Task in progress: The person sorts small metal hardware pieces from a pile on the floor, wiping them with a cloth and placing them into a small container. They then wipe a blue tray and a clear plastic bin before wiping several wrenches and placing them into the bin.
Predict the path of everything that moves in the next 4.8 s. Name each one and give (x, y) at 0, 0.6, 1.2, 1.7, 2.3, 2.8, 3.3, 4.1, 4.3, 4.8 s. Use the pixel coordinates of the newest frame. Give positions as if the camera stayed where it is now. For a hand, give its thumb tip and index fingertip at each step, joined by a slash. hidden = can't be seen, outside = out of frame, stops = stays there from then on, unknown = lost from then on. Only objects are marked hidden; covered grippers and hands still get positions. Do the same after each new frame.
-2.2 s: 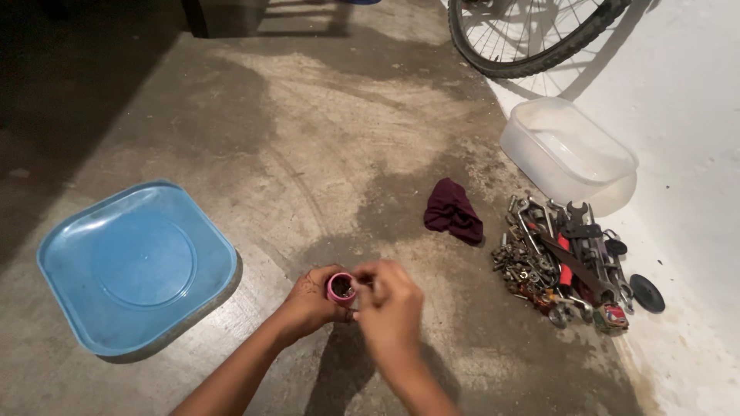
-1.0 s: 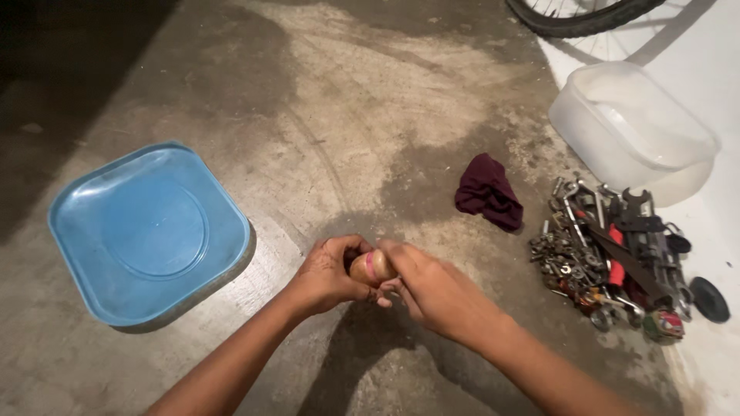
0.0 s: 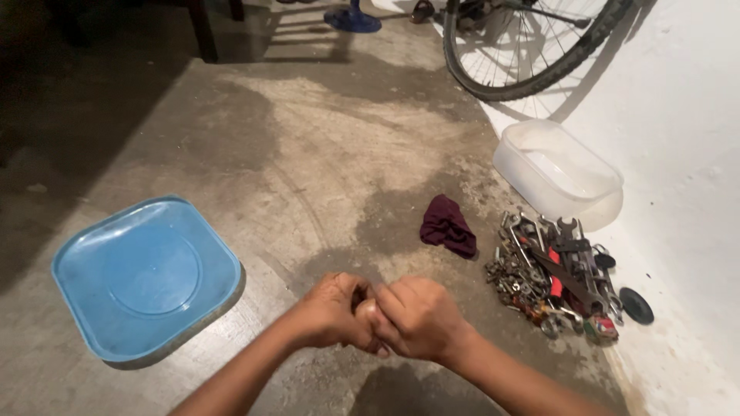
small brown jar with pink rim: (365, 313) (304, 284) (319, 265) (447, 228) stops
tan jar cap: (337, 278) (312, 278) (325, 260) (450, 222) stops
maroon cloth: (447, 226) (440, 209) (449, 192) (521, 192) (262, 202) (243, 210) (349, 236) (352, 220) (354, 201) (355, 198)
blue plastic tray lid: (147, 278) (147, 278) (147, 278) (147, 278) (147, 278) (290, 218) (304, 223) (324, 266) (339, 255) (318, 260)
left hand: (382, 342)/(367, 311) (313, 290)/(303, 261) (338, 274)/(326, 246) (455, 242)/(446, 213) (117, 291)/(76, 300) (219, 218)/(207, 197) (244, 213)/(233, 188) (338, 263)/(327, 229) (346, 263)/(333, 196) (290, 254)/(296, 224)
right hand: (374, 312)/(381, 295) (436, 200)/(444, 191) (453, 201)/(441, 187) (534, 197)/(522, 174) (290, 218)/(260, 192) (251, 225)/(247, 192) (334, 245)/(347, 224) (363, 264)/(342, 239) (361, 221)/(348, 198) (375, 160)/(359, 149)

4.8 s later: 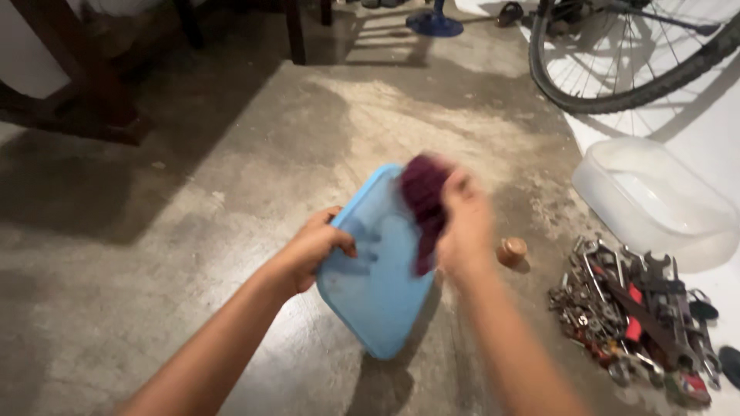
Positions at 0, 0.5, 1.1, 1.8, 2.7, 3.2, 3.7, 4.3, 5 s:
maroon cloth: (424, 206) (430, 304) (438, 343) (357, 394) (732, 225) (673, 216) (603, 206) (520, 245) (463, 281)
blue plastic tray lid: (379, 261) (383, 265) (344, 215) (267, 257) hidden hidden (265, 251) stops
clear plastic bin: (657, 199) (657, 199) (657, 199) (657, 199) (657, 199) (679, 185) (487, 178) (393, 242) (409, 150)
left hand: (355, 253)/(363, 224) (344, 261)/(347, 228) (317, 222)/(306, 196) (234, 329)/(249, 283) (472, 147)/(493, 140) (452, 203)/(458, 185) (410, 176)/(383, 166) (309, 221)/(318, 183) (427, 175)/(450, 153)
right hand: (450, 169)/(433, 156) (420, 303)/(433, 285) (449, 322)/(452, 303) (357, 371)/(350, 349) (707, 186)/(735, 171) (677, 234)/(680, 223) (599, 226)/(595, 211) (490, 211)/(499, 189) (457, 251)/(468, 241)

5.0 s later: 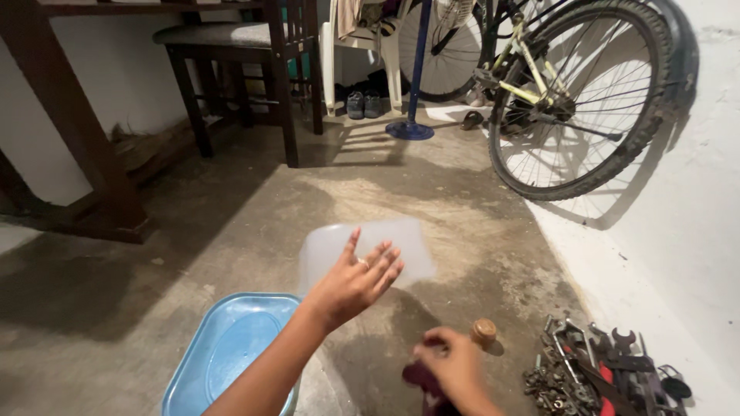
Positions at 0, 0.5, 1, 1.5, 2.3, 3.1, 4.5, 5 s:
maroon cloth: (428, 379) (415, 401) outside outside outside outside (567, 399) outside
clear plastic bin: (364, 257) (422, 404) outside outside outside outside (297, 315) (297, 317)
left hand: (379, 278)/(397, 259) (353, 350)/(384, 324) (359, 359)/(379, 345) (361, 351)/(376, 335) (373, 336)/(367, 352) (348, 362)/(361, 349) (395, 337)/(350, 325) (475, 393)/(497, 346)
right hand: (419, 347)/(430, 336) outside/(422, 375) outside outside outside outside/(413, 411) (598, 399)/(587, 389) outside

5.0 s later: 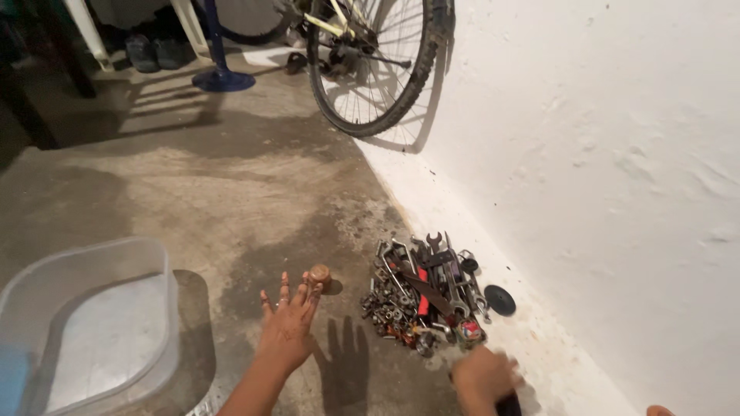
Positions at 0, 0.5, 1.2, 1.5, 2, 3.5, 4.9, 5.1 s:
maroon cloth: (506, 403) (504, 411) outside (486, 415) (256, 292) (299, 325) (201, 328) (209, 332)
silver double open-ended wrench: (454, 297) (422, 313) (370, 337) (300, 331) (266, 284) (267, 343) (175, 318) (185, 321)
left hand: (304, 332)/(319, 283) (294, 372)/(325, 310) (367, 306)/(370, 307) (308, 322)/(317, 299) (248, 287)/(282, 271) (281, 327)/(286, 338) (181, 297)/(195, 294) (190, 297)/(203, 300)
right hand: (460, 357)/(474, 355) (454, 293)/(463, 291) (386, 314)/(383, 312) (460, 370)/(486, 360) (248, 301)/(257, 271) (300, 245)/(297, 273) (198, 334)/(224, 304) (210, 331)/(235, 320)

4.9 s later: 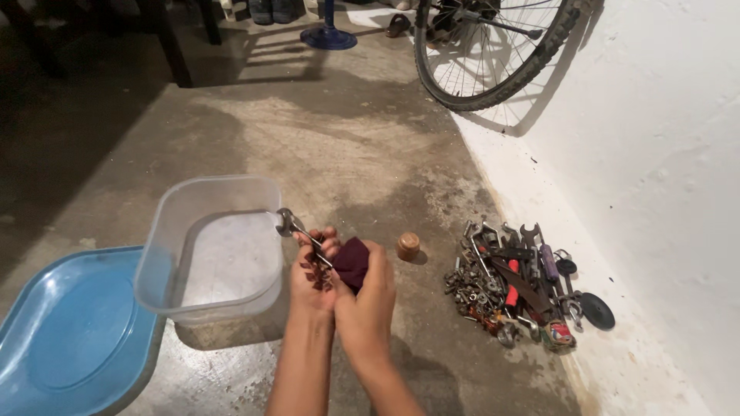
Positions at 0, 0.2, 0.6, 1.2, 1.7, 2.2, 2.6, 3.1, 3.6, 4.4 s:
maroon cloth: (351, 263) (347, 269) (429, 308) (526, 329) (581, 310) (503, 360) (363, 349) (405, 341) (514, 335) (516, 351)
silver double open-ended wrench: (317, 251) (318, 256) (350, 286) (339, 300) (344, 293) stops
rusty flat saw blade: (521, 287) (521, 287) (521, 287) (525, 285) (555, 260) (417, 331) (408, 360) (402, 358) (412, 355) (381, 338)
left hand: (303, 235)/(315, 235) (307, 237)/(318, 242) (358, 281)/(357, 293) (334, 286)/(333, 282) (420, 293)/(403, 270) (354, 331)/(348, 332) (355, 363)/(349, 357) (360, 360)/(351, 353) (361, 352)/(363, 343) (328, 360)/(319, 349)
right hand: (338, 269)/(359, 247) (341, 270)/(359, 265) (453, 260)/(452, 297) (548, 303)/(565, 320) (591, 265)/(598, 269) (481, 320)/(476, 320) (372, 342)/(381, 330) (402, 353)/(410, 334) (502, 335)/(514, 322) (506, 350)/(521, 343)

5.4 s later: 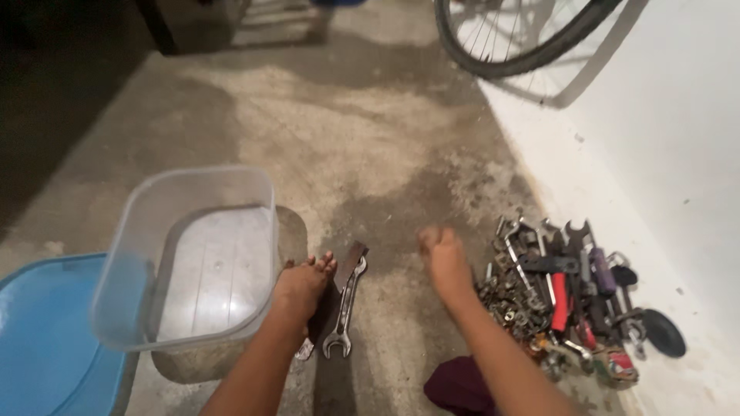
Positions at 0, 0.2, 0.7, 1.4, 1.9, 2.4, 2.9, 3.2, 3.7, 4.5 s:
small brown jar with pink rim: (429, 242) (456, 201) (464, 196) stops
maroon cloth: (460, 387) (460, 387) (460, 387) (460, 387) (460, 387) (460, 387) (460, 387) (460, 387) (459, 378) (376, 210)
short flat black metal tool: (549, 265) (549, 265) (549, 265) (549, 265) (549, 265) (548, 266) (474, 284) (420, 296) (361, 314) hidden
left hand: (312, 299)/(336, 258) (305, 317)/(333, 262) (301, 325)/(334, 261) (339, 296)/(366, 226) (352, 287)/(376, 224) (346, 300)/(372, 236) (361, 304)/(373, 243) (405, 288)/(404, 281) (367, 298)/(362, 280) (359, 211)/(398, 196)
right hand: (427, 240)/(425, 239) (454, 197)/(452, 204) (487, 242)/(502, 223) (594, 284)/(605, 278) (580, 275)/(581, 259) (550, 289)/(540, 265) (558, 273)/(552, 268) (438, 302)/(446, 295) (442, 372)/(450, 352) (381, 223)/(386, 190)

